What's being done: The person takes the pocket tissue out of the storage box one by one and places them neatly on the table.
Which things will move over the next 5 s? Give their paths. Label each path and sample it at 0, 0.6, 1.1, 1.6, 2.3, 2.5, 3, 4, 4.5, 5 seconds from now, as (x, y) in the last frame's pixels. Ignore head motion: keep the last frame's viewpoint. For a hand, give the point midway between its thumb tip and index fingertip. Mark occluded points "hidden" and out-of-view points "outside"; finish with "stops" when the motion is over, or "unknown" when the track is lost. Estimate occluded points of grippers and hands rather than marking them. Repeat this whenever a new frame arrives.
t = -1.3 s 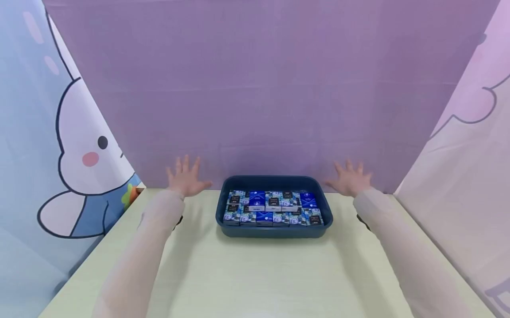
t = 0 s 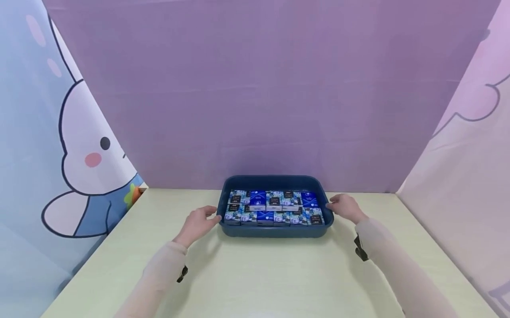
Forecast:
dark blue pocket tissue pack: (258, 200) (258, 200) (258, 200) (258, 200) (259, 199) (259, 199) (259, 199) (249, 192) (241, 198) (234, 215)
left hand: (216, 212) (220, 217) (230, 208) (247, 189) (259, 197) (260, 200) (260, 201) (252, 192) (244, 198) (238, 214)

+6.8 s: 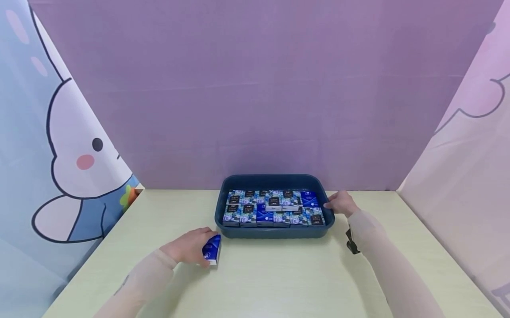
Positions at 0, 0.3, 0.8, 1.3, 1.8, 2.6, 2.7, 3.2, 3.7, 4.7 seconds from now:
left hand: (213, 250) (211, 247) (212, 247) (213, 248) (213, 248) (214, 248) (214, 247) (213, 238) (238, 213) (275, 197)

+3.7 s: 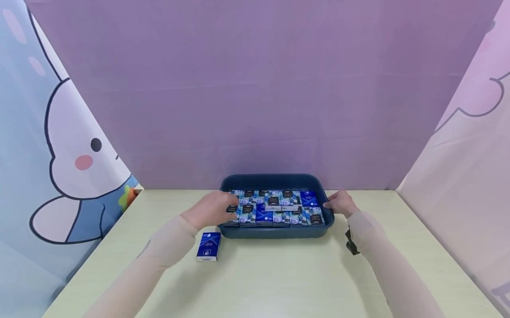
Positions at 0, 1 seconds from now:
left hand: (238, 213) (274, 197)

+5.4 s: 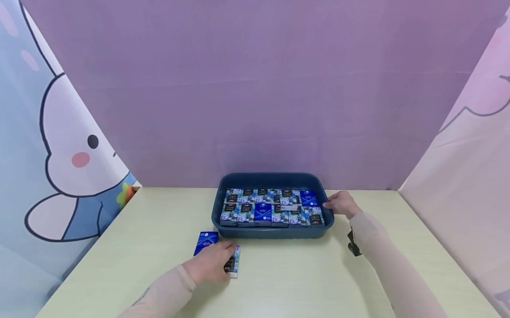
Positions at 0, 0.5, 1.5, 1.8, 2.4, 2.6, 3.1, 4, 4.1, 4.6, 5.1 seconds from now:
floral pocket tissue pack with black label: (229, 261) (225, 253) (225, 251) (224, 251) stops
left hand: (232, 261) (225, 255) (225, 253) (224, 253) (221, 254) (220, 254) (212, 248) (207, 249) (208, 249) (209, 249) (222, 237)

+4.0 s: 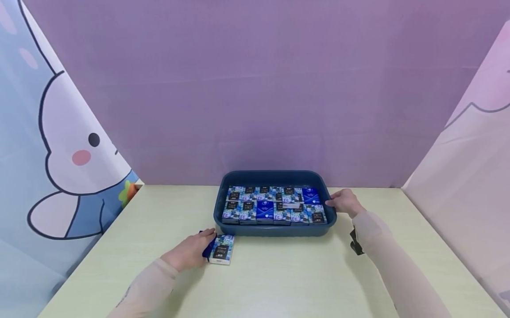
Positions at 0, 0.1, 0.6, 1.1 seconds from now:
left hand: (209, 247) (210, 247) (211, 247) (224, 235)

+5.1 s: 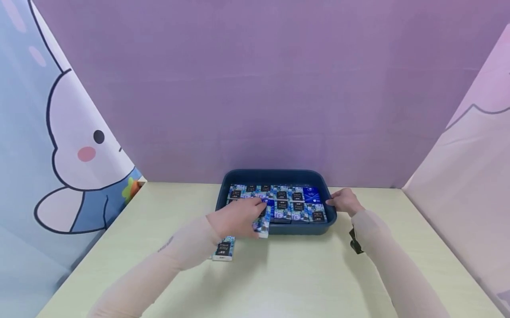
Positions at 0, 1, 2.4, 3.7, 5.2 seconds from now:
floral pocket tissue pack with black label: (260, 222) (251, 257) (248, 249) (244, 248) (242, 248)
left hand: (262, 221) (254, 257) (250, 250) (244, 249) (232, 205)

